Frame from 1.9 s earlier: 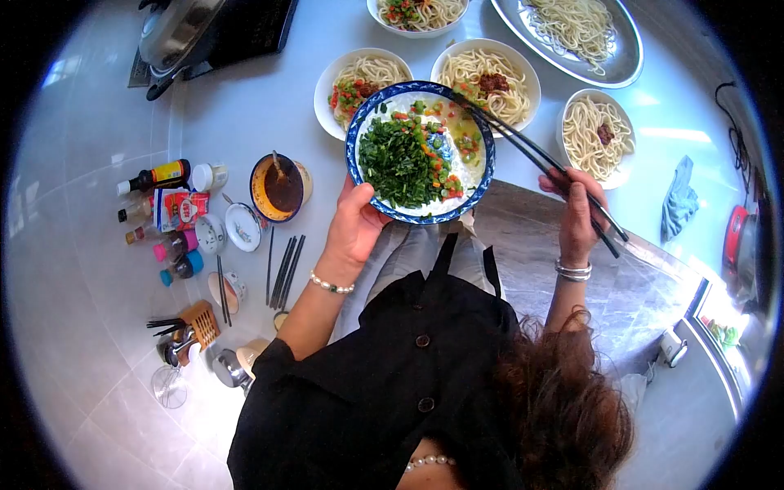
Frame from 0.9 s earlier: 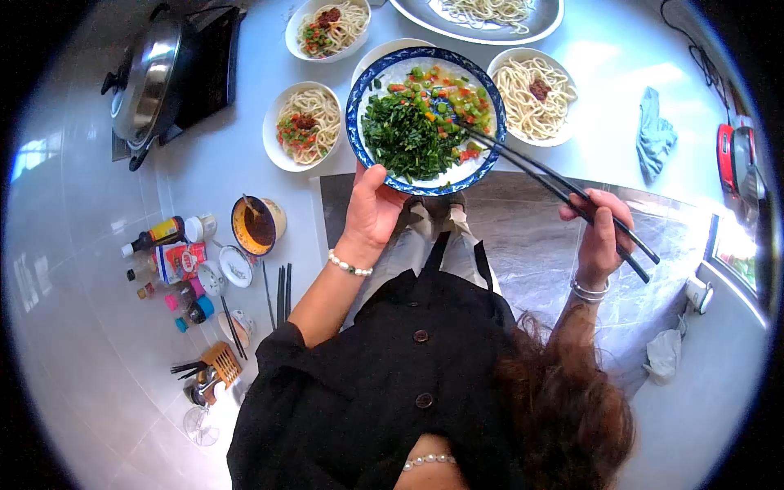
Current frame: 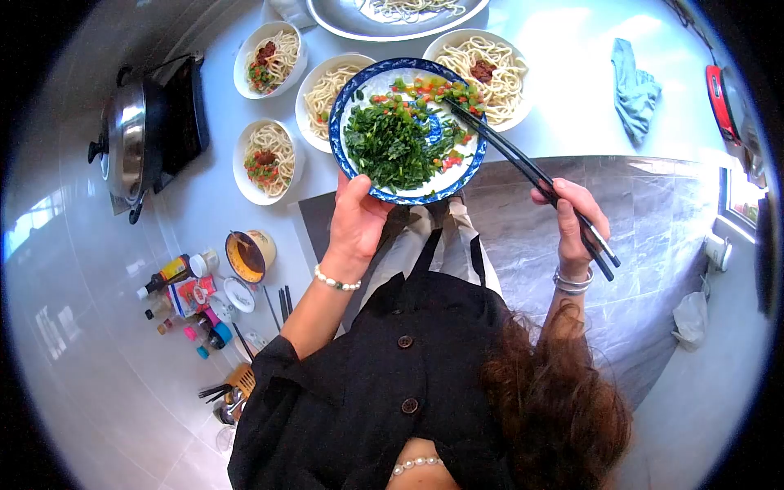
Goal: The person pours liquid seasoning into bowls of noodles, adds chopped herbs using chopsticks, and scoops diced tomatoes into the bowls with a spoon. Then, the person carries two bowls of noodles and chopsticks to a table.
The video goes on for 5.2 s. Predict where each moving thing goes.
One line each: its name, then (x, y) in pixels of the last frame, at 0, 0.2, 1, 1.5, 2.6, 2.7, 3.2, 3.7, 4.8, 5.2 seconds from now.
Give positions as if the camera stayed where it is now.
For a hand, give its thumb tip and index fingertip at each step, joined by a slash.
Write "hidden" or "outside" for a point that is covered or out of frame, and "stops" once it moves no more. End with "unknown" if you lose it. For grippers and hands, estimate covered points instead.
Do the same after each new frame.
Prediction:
blue-rimmed plate of chopped herbs: (408, 131) (407, 132) (413, 132) (430, 143) (416, 150) (419, 148) (424, 155) (396, 142) (319, 175) (315, 186)
pair of black chopsticks: (539, 178) (548, 172) (547, 166) (525, 152) (563, 150) (558, 171) (556, 151) (519, 180) (389, 137) (397, 109)
left hand: (368, 177)/(363, 145) (365, 179)/(361, 148) (357, 167)/(357, 136) (366, 164)/(374, 132) (358, 180)/(361, 151) (360, 178)/(364, 147) (362, 177)/(367, 146) (329, 173)/(348, 151) (271, 211)/(286, 193) (272, 221)/(279, 197)
right hand: (563, 200)/(560, 184) (576, 202)/(574, 186) (611, 203)/(600, 183) (554, 169)/(546, 150) (613, 181)/(605, 162) (597, 188)/(588, 172) (592, 174)/(583, 159) (581, 195)/(564, 176) (427, 133)/(413, 121) (436, 103)/(423, 93)

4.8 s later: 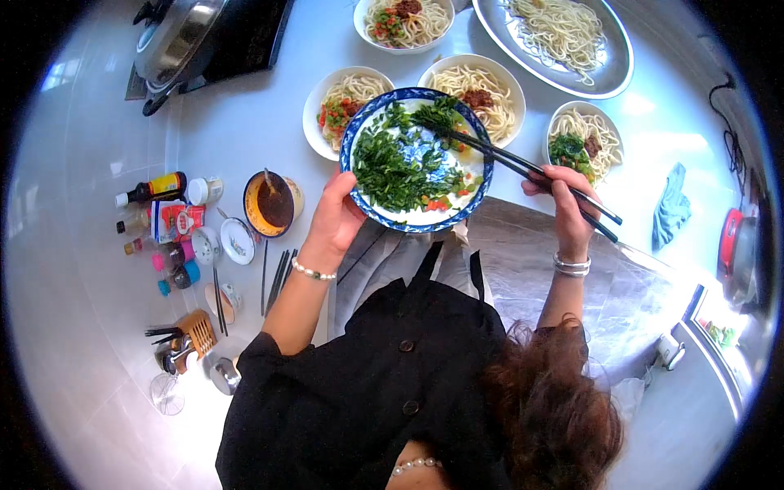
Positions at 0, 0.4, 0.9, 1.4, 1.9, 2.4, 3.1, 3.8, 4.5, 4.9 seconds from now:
blue-rimmed plate of chopped herbs: (416, 159) (408, 169) (412, 166) (433, 165) (394, 181) (374, 180) (355, 186) (336, 196) (331, 184) (337, 120)
pair of black chopsticks: (523, 168) (538, 147) (537, 162) (523, 165) (545, 170) (483, 203) (411, 164) (446, 165) (470, 130) (427, 135)
left hand: (351, 172)/(366, 159) (348, 183)/(356, 160) (351, 183)/(359, 157) (373, 172)/(383, 148) (334, 200)/(343, 175) (315, 203)/(330, 183) (300, 205)/(313, 181) (285, 224)/(292, 202) (283, 218)/(288, 195) (280, 149)/(293, 127)
right hand: (560, 185)/(551, 168) (574, 165)/(566, 150) (593, 191)/(581, 172) (552, 174)/(543, 161) (568, 177)/(560, 163) (549, 217)/(535, 199) (440, 160)/(428, 150) (482, 159)/(466, 149) (525, 134)/(508, 123) (480, 124)/(459, 116)

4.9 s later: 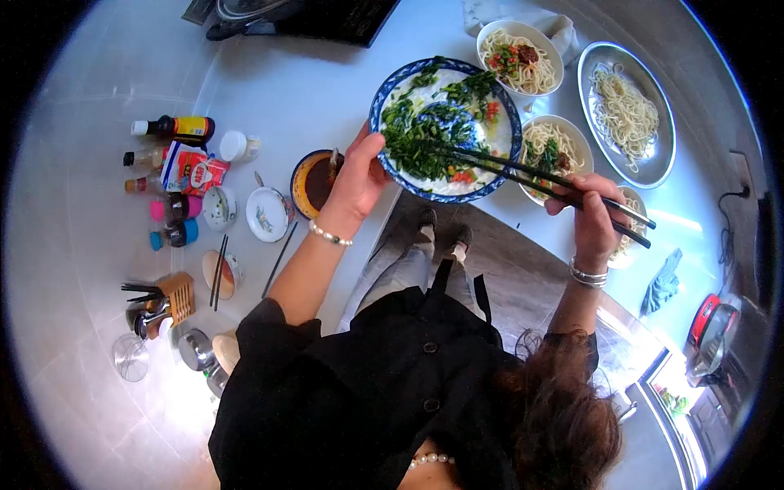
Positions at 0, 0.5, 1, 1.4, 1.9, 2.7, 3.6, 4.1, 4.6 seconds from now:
blue-rimmed plate of chopped herbs: (445, 130) (470, 107) (471, 82) (475, 77) (465, 79) (470, 86) (452, 82) (366, 92) (288, 96)
pair of black chopsticks: (545, 183) (563, 153) (561, 116) (573, 112) (578, 100) (591, 102) (586, 140) (589, 128) (612, 127)
left hand: (379, 135)/(390, 116) (408, 98)/(421, 88) (413, 68)/(424, 69) (421, 56)/(432, 59) (410, 59)/(420, 62) (410, 69)/(421, 63) (386, 88)/(400, 83) (303, 109)/(322, 100) (258, 125)/(266, 116)
right hand: (591, 192)/(577, 179) (589, 155)/(577, 140) (594, 126)/(583, 115) (593, 114)/(585, 103) (604, 104)/(595, 93) (629, 112)/(615, 98) (626, 160)/(618, 142) (645, 165)/(629, 142) (632, 131)/(623, 122)

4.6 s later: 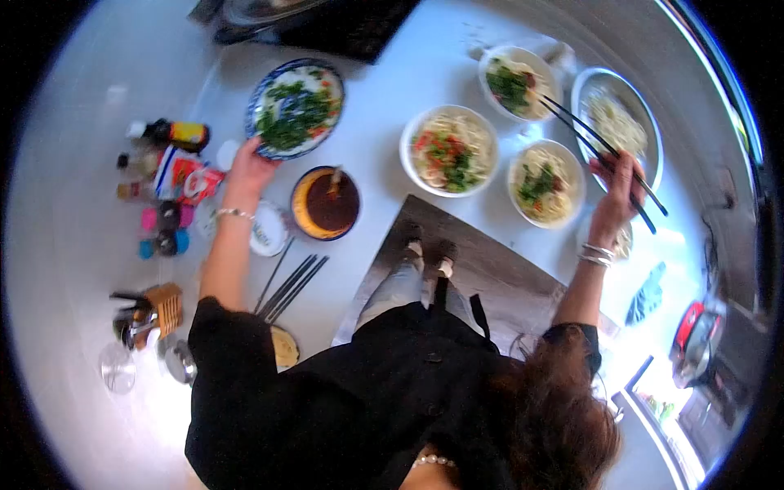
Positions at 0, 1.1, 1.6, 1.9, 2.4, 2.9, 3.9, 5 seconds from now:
blue-rimmed plate of chopped herbs: (295, 109) (318, 118) (309, 118) (334, 103) stops
pair of black chopsticks: (606, 154) (327, 126) (329, 108) (305, 117) (367, 96) stops
left hand: (260, 136)/(268, 128) (284, 135)/(294, 126) (268, 128)/(266, 121) (255, 129)/(249, 115) (387, 430)/(408, 427) (412, 448)/(431, 442) (535, 418)/(540, 404) (500, 409)/(508, 403)
right hand: (627, 161)/(618, 152) (335, 146)/(331, 138) (331, 129)/(333, 121) (329, 153)/(327, 146) (497, 365)/(492, 357) (502, 400)/(496, 400) (551, 470)/(552, 467) (545, 481)/(548, 479)

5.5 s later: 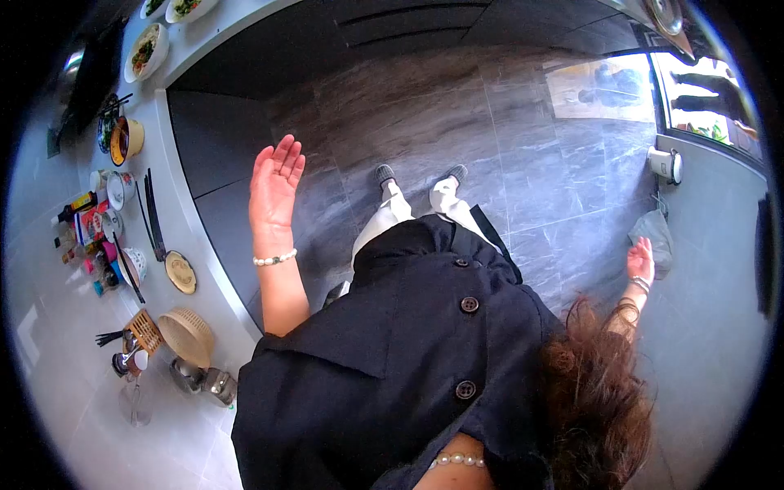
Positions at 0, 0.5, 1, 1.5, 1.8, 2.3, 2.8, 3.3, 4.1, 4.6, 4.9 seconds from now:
bunch of black chopsticks: (154, 214) (154, 214) (154, 214) (154, 214) (154, 214) (154, 214) (154, 214) (154, 214) (154, 214) (155, 213) (141, 243)
left hand: (269, 156)/(272, 147) (259, 158)/(263, 148) (241, 163)/(244, 153) (229, 166)/(227, 156) (230, 165)/(226, 152) (168, 139)/(168, 120) (158, 88)/(158, 82) (152, 80)/(154, 75) (161, 270)/(159, 265) (153, 281)/(151, 273) (150, 264)/(147, 251)
right hand: (642, 247)/(646, 237) (558, 210)/(565, 192) (529, 165)/(533, 142) (515, 140)/(527, 126) (511, 107)/(520, 99) outside outside outside (152, 201)/(150, 204) (156, 225)/(154, 226) (138, 256)/(137, 258)

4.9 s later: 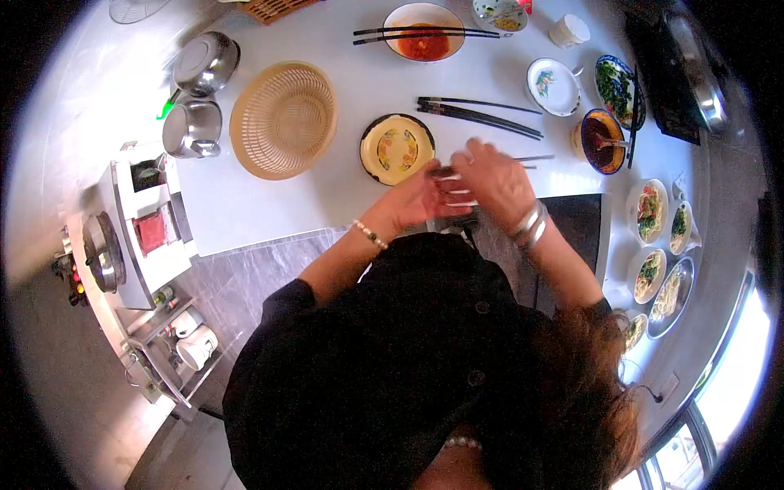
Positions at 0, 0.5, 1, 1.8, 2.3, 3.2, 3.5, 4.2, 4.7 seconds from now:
bunch of black chopsticks: (480, 169) (384, 185) (380, 189) (412, 160) (392, 169) (432, 130) (477, 173) (491, 122) (491, 122)
left hand: (440, 164)/(464, 174) (392, 170)/(406, 162) (398, 207)/(406, 197) (432, 162)/(443, 157) (397, 162)/(406, 154) (454, 135)/(453, 127) (495, 183)/(495, 184) (404, 67)/(397, 60) (404, 84)/(396, 78)
right hand: (469, 174)/(467, 164) (468, 124)/(461, 113) (468, 133)/(465, 127) (476, 175)/(474, 164) (493, 111)/(493, 98) (487, 115)/(491, 117) (489, 147)/(487, 153) (512, 128)/(509, 134) (524, 134)/(523, 134)

